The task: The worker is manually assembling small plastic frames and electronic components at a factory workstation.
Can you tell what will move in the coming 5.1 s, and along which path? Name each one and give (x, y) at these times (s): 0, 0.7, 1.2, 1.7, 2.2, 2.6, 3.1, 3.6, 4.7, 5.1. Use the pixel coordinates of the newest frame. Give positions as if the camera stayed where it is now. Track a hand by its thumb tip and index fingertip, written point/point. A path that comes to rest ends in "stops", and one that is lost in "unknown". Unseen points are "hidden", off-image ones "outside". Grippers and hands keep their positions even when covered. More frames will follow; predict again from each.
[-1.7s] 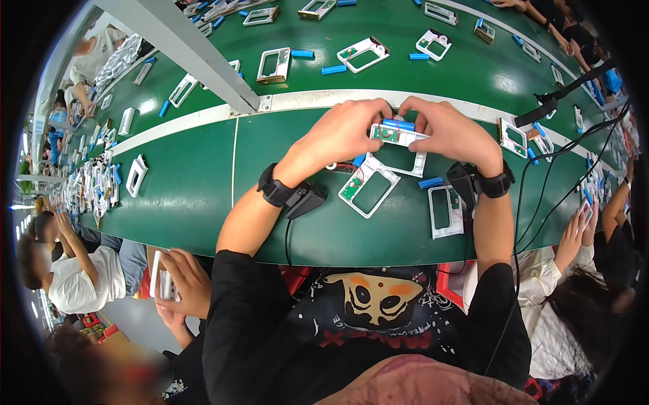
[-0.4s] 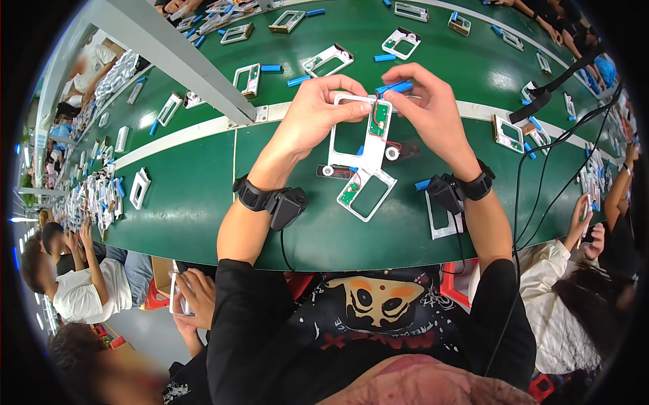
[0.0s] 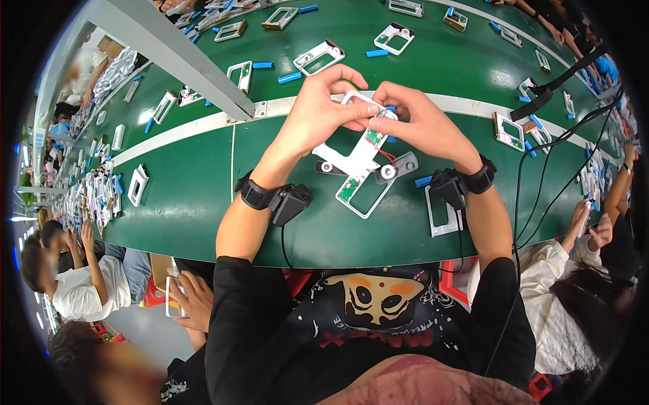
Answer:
white plastic frame with wired circuit board, blue battery and end cap: (355, 140) (398, 64) (396, 73) (396, 79) (404, 82) (408, 83) (405, 88) (408, 82) (416, 69) (417, 71)
left hand: (374, 104)/(367, 88) (379, 102)/(379, 87) (381, 109)/(386, 97) (372, 97)/(368, 88) (381, 100)/(355, 60) (367, 93)/(355, 56) (373, 99)/(361, 80) (374, 94)/(350, 66) (367, 79)/(371, 61) (370, 77)/(369, 68)
right hand: (372, 121)/(375, 114) (402, 78)/(421, 80) (406, 89)/(407, 56) (395, 98)/(409, 54) (407, 98)/(426, 39) (407, 98)/(429, 43) (404, 105)/(423, 54) (398, 103)/(422, 53) (415, 79)/(436, 44) (419, 76)/(442, 45)

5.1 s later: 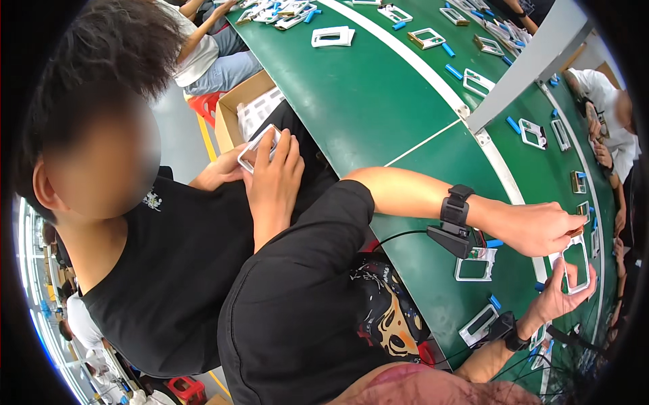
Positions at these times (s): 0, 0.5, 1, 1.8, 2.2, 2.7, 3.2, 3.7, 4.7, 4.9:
white plastic frame with wired circuit board, blue battery and end cap: (571, 261) (573, 260) (573, 259) (568, 253) (570, 255) (569, 255) (567, 252) (565, 246) (557, 243) (549, 241)
left hand: (567, 243)/(569, 235) (568, 240)/(578, 223) (567, 241)/(579, 220) (561, 229)/(577, 212) (558, 232)/(572, 214) (562, 232)/(576, 217) (563, 234)/(571, 224) (560, 231)/(568, 220) (551, 240)/(561, 224) (539, 230)/(550, 220)
right hand: (563, 258)/(585, 262) (564, 257)/(587, 260) (561, 257)/(585, 260) (555, 249)/(583, 252) (555, 249)/(583, 252) (557, 252)/(585, 254) (557, 247)/(589, 247) (557, 250)/(585, 243) (550, 249)/(584, 235) (542, 248)/(577, 231)

